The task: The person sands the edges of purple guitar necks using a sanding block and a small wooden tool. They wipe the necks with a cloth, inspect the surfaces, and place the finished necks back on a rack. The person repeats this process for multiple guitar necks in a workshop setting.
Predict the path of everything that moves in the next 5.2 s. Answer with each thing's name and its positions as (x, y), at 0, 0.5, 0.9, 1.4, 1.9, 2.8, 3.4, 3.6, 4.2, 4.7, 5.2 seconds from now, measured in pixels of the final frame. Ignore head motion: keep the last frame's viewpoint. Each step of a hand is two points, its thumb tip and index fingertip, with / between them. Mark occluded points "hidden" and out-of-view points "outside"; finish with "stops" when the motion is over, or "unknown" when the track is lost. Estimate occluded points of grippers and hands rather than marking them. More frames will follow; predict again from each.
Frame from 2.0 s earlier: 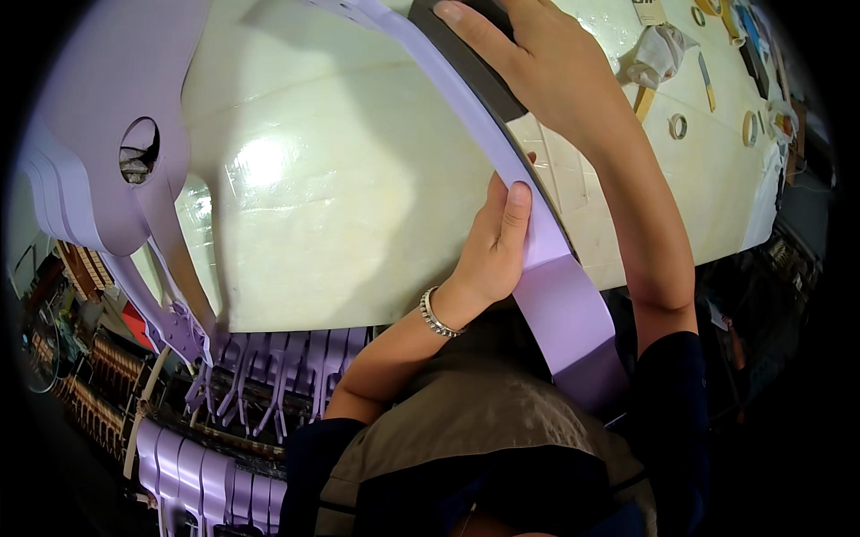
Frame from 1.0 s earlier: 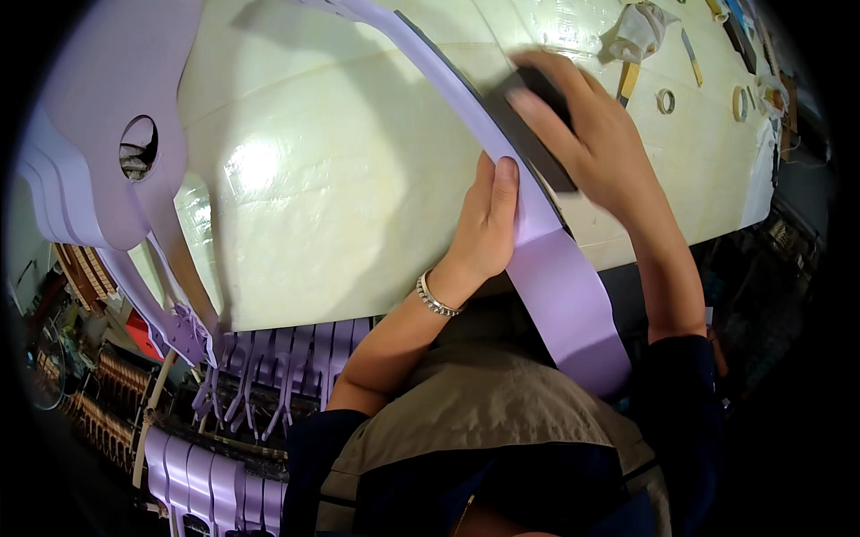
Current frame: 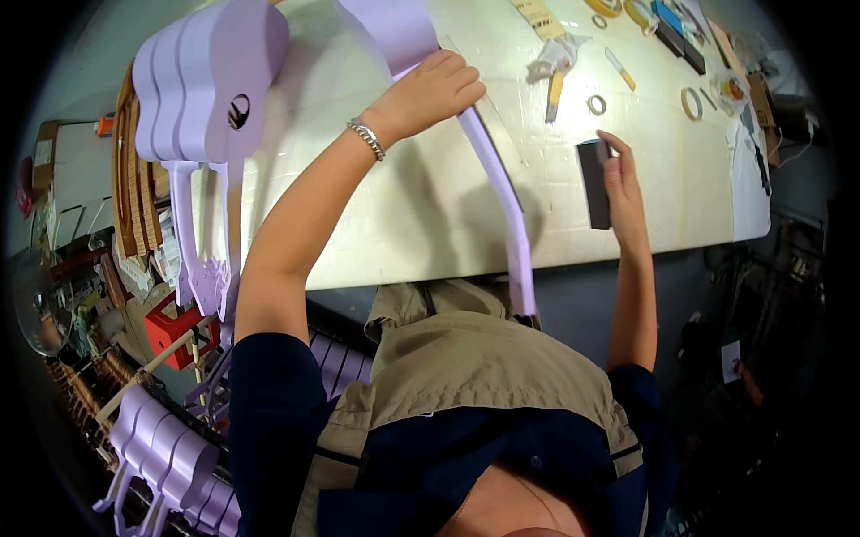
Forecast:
purple guitar: (410, 54) (387, 51) (420, 82) (412, 81) (411, 74) (409, 88) (412, 79) (412, 79) (412, 78) (423, 71) (421, 74)
black and blue sanding block: (594, 183) (529, 219) (522, 214) (481, 128) (462, 93) (490, 152) (562, 185) stops
yellow-handled scraper knife: (554, 97) (554, 97) (554, 97) (554, 97) (554, 97) (554, 97) (554, 97) (552, 98) (494, 105) (492, 122) hidden
left hand: (459, 92)/(469, 89) (476, 108)/(477, 72) (440, 20)/(429, 15) (431, 21)/(423, 21) (426, 16)/(416, 17) (425, 12)/(409, 22) (377, 128)/(377, 117) (427, 165)/(425, 155) (441, 125)/(442, 119) (452, 96)/(457, 113) (461, 108)/(456, 108)
right hand: (614, 157)/(603, 133) (528, 222)/(539, 194) (514, 219)/(529, 192) (471, 119)/(488, 100) (454, 85)/(474, 67) (479, 153)/(494, 129) (581, 122)/(557, 111) (569, 100)/(550, 92) (479, 121)/(497, 99) (479, 130)/(475, 126) (471, 99)/(467, 86)

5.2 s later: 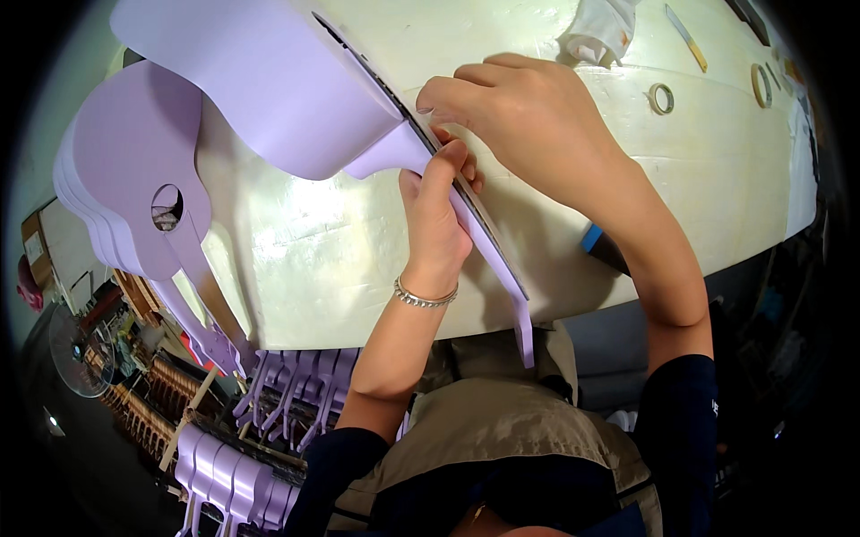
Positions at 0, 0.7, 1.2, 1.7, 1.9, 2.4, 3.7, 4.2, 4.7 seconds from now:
yellow-handled scraper knife: hidden hidden hidden hidden hidden hidden hidden (538, 212) (594, 165)
strip of translucent tape: hidden hidden hidden (422, 129) (421, 134) (420, 136) (420, 141) (465, 172) (491, 130)
left hand: (457, 144)/(450, 136) (460, 148)/(452, 142) (461, 145)/(454, 140) (465, 145)/(456, 142) (465, 141)/(459, 143) (467, 141)/(461, 147) (470, 142)/(465, 144) (418, 120)/(434, 110) (428, 136)/(430, 113)
right hand: (471, 131)/(462, 108) (453, 117)/(444, 102) (452, 121)/(456, 114) (467, 117)/(458, 107) (480, 129)/(458, 113) (480, 123)/(451, 104) (485, 118)/(461, 108) (510, 216)/(504, 200) (586, 139)/(591, 106)

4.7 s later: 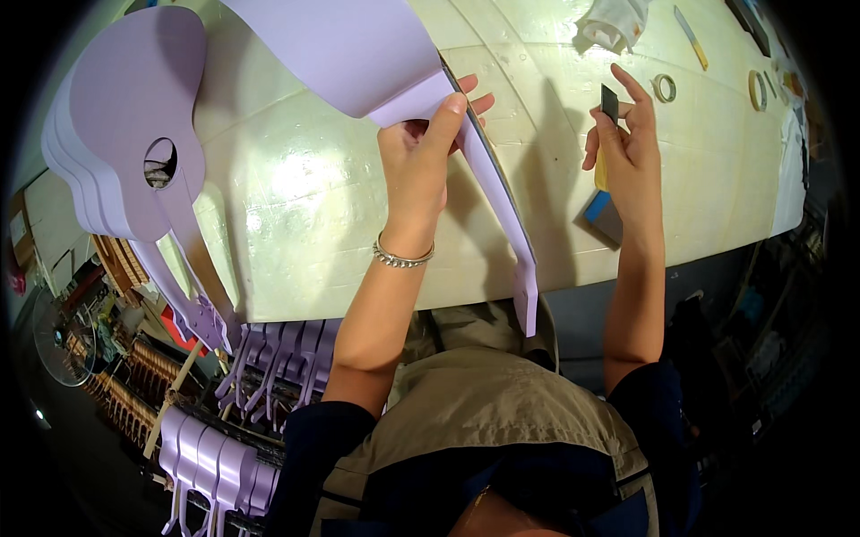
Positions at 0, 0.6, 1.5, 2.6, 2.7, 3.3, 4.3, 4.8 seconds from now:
purple guitar: (396, 83) (429, 77) (436, 70) (411, 60) (410, 59) (379, 63) (382, 52) (469, 18)
yellow-handled scraper knife: (606, 137) (571, 88) (497, 94) (545, 200) (545, 195) (565, 265) (617, 160) (604, 145)
left hand: (454, 93)/(450, 75) (504, 167)/(484, 133) (537, 257)/(525, 210) (532, 253)/(523, 211) (530, 252)/(522, 212) (536, 270)/(515, 197) (528, 256)/(506, 182) (534, 153)/(513, 142)
right hand: (597, 114)/(601, 86) (565, 84)/(542, 70) (494, 89)/(481, 79) (539, 200)/(524, 180) (536, 194)/(521, 172) (551, 255)/(545, 240) (597, 169)/(595, 139) (541, 254)/(555, 199)

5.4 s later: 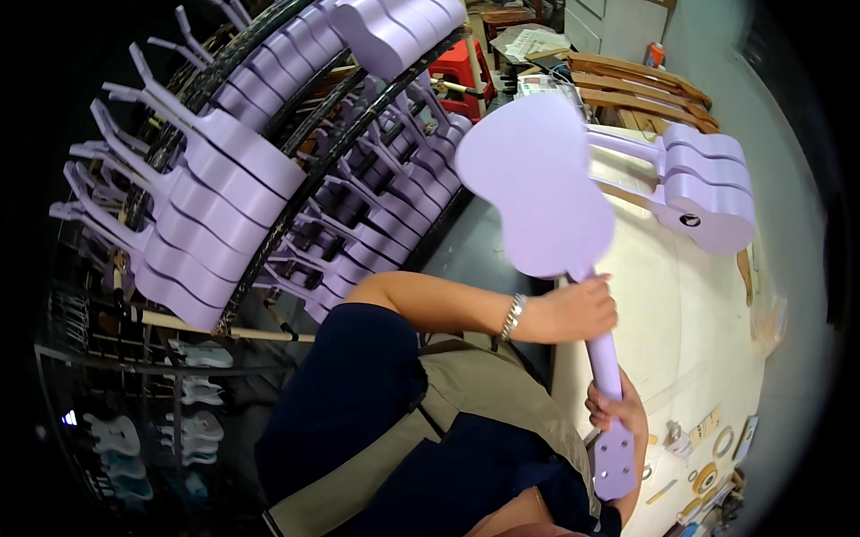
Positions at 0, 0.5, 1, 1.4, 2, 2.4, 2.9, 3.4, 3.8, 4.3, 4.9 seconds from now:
purple guitar: (564, 242) (419, 169) (311, 58) (329, 37) (347, 34) (342, 31) (342, 31) hidden hidden hidden hidden
purple guitar with taped fretboard: (222, 141) (222, 141) (222, 141) (222, 141) (222, 141) (222, 141) (238, 128) (406, 148) (571, 272) (580, 241) (596, 278)
left hand: (592, 319)/(602, 312) (397, 101)/(398, 97) (243, 8)/(242, 11) outside outside (248, 0)/(210, 2) (174, 59)/(160, 53) (231, 6)/(247, 6) (526, 92)/(545, 99) (594, 170)/(602, 172) (625, 196)/(635, 201)
right hand: (604, 400)/(598, 368) (581, 244)/(553, 237) (591, 250)/(576, 239) (584, 248)/(571, 237) (578, 233)/(567, 225) (575, 228)/(562, 220) (586, 250)/(573, 241) (577, 304)/(557, 294) (629, 398)/(621, 362) (625, 425)/(627, 379) (614, 437)/(617, 390)

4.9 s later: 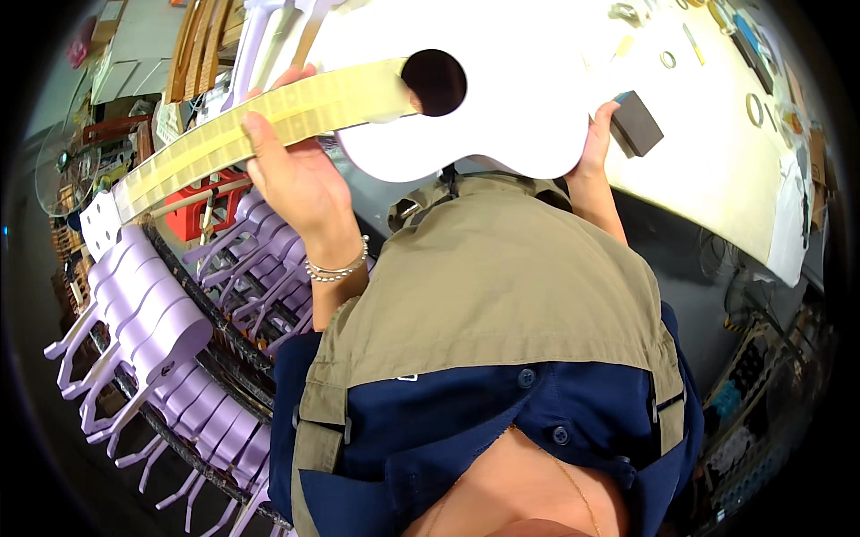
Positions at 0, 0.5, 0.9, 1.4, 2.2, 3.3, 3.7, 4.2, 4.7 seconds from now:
purple guitar with taped fretboard: (406, 87) (432, 106) (445, 123) (396, 116) (433, 84) (441, 88) (435, 94) (408, 105) (410, 105)
small roll of tape: (666, 59) (666, 59) (666, 59) (666, 59) (542, 0) outside outside outside outside
left hand: (241, 118)/(263, 84) (249, 141)/(265, 100) (262, 163)/(273, 113) (232, 144)/(267, 103) (370, 33)/(367, 19) (396, 68)/(387, 65) (370, 68)/(336, 39) (319, 87)/(272, 64) (322, 81)/(280, 56)
right hand: (617, 102)/(553, 81) (616, 115)/(557, 94) (613, 127)/(557, 101) (593, 120)/(559, 106) (540, 29)/(537, 20) outside (433, 47)/(442, 31) (395, 46)/(403, 34) (407, 35)/(418, 39)

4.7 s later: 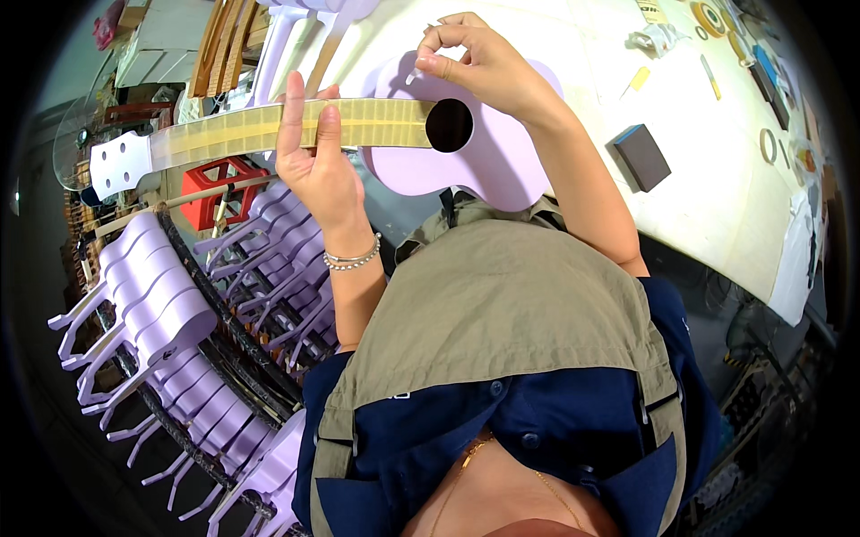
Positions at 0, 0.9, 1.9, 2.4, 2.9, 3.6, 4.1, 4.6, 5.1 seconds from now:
purple guitar with taped fretboard: (423, 125) (424, 114) (363, 151) (386, 174) (377, 193) (366, 165) (424, 105) (361, 88) (369, 105)
small roll of tape: (433, 30) (687, 106) (691, 133) stops
left hand: (333, 106)/(294, 79) (306, 95)/(215, 133) (242, 202)/(224, 177) (276, 189)/(293, 166) (337, 193)/(353, 179) (263, 169)/(254, 136) (355, 92)/(329, 30) (262, 83)/(261, 59) (261, 116)/(278, 102)
right hand: (417, 64)/(429, 67) (681, 109)/(687, 94) (576, 109)/(523, 110) (558, 145)/(521, 100) (469, 219)/(454, 151) (504, 160)/(545, 75) (484, 151)/(531, 59) (567, 108)/(572, 85) (576, 127)/(535, 108)

